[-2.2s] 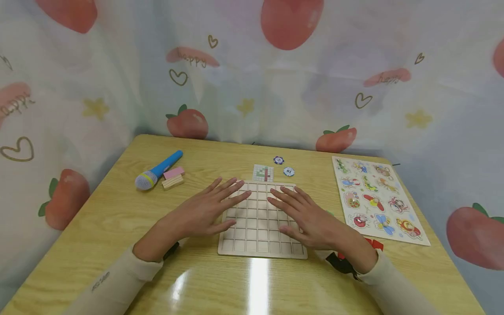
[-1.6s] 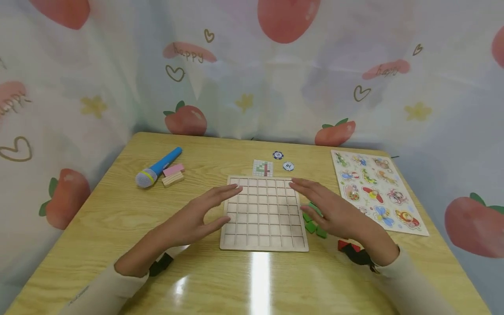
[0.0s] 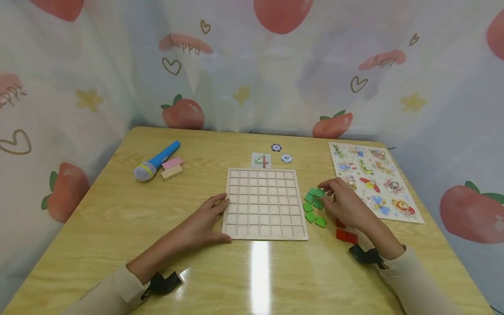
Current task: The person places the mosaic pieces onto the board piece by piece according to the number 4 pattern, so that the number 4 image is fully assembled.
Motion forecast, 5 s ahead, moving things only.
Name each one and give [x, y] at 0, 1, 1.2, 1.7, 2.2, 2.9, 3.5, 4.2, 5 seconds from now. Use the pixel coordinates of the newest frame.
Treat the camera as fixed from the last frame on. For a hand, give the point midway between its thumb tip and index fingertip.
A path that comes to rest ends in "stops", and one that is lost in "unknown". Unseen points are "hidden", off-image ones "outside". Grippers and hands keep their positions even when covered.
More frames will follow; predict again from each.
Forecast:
green square mosaic tile: [320, 193] [270, 175] stops
green square mosaic tile: [318, 204] [318, 204] [318, 204] [318, 204] [318, 204] [319, 205] [318, 200] [264, 181] [261, 179]
right hand: [321, 195] [272, 176] [274, 174] [324, 192] [323, 206] [322, 206] [319, 203] [265, 183] [283, 179]

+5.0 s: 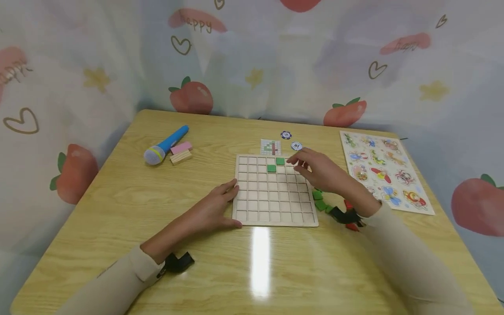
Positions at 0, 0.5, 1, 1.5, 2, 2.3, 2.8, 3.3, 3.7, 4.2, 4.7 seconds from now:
lime green square mosaic tile: [331, 212] [331, 212] [331, 211] [333, 209] [283, 182] [265, 177] stops
right hand: [294, 169] [342, 206] [335, 214] [335, 212] [287, 185] [267, 179] [263, 179] [295, 178] [330, 200] [324, 208] [325, 207]

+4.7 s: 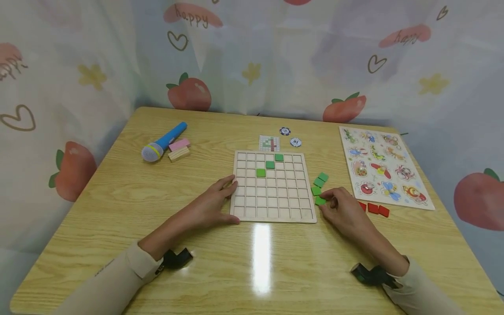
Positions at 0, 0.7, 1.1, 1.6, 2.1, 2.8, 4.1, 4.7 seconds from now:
lime green square mosaic tile: [320, 201] [269, 186] [251, 181] stops
green square mosaic tile: [323, 177] [323, 177] [323, 177] [323, 177] [323, 177] [323, 178] [285, 184] [252, 191]
right hand: [324, 203] [271, 189] [252, 184] [258, 182] [325, 177] [326, 179] [288, 186] [253, 195]

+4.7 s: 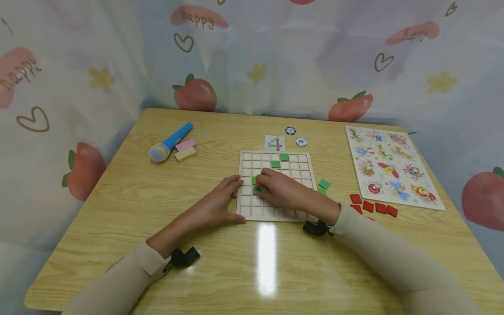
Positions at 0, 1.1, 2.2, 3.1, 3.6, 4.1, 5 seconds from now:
lime green square mosaic tile: [322, 191] [322, 191] [313, 191] [267, 189] stops
green square mosaic tile: [324, 184] [324, 184] [324, 184] [324, 184] [324, 184] [324, 184] [310, 184]
right hand: [258, 195] [326, 194] [315, 194] [267, 194] [295, 187] [332, 180] [313, 187]

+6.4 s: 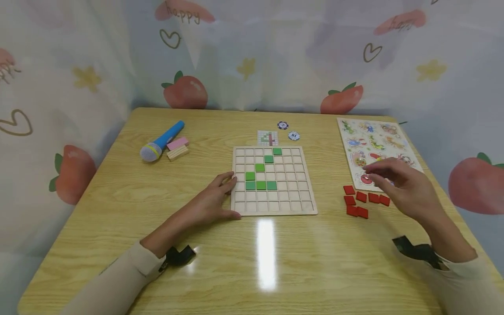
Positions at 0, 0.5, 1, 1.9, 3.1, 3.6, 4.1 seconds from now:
red square mosaic tile: [384, 200] [390, 201] [395, 201] [299, 161] [278, 160] stops
right hand: [369, 178] [396, 198] [393, 202] [304, 164] [316, 160] [381, 204] [369, 216]

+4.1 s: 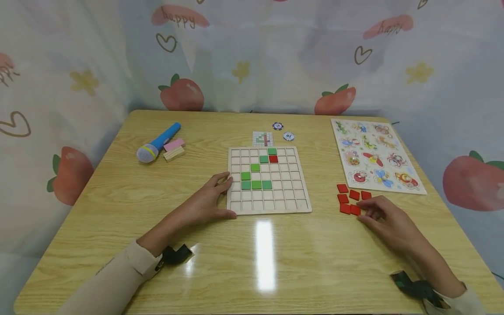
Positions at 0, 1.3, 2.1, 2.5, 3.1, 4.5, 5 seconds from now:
red square mosaic tile: [355, 210] [274, 168] stops
red square mosaic tile: [345, 208] [345, 208] [345, 208] [345, 208] [344, 209] [275, 175] [275, 175]
right hand: [362, 213] [277, 171] [319, 169] [357, 204] [346, 212] [276, 182] [296, 173]

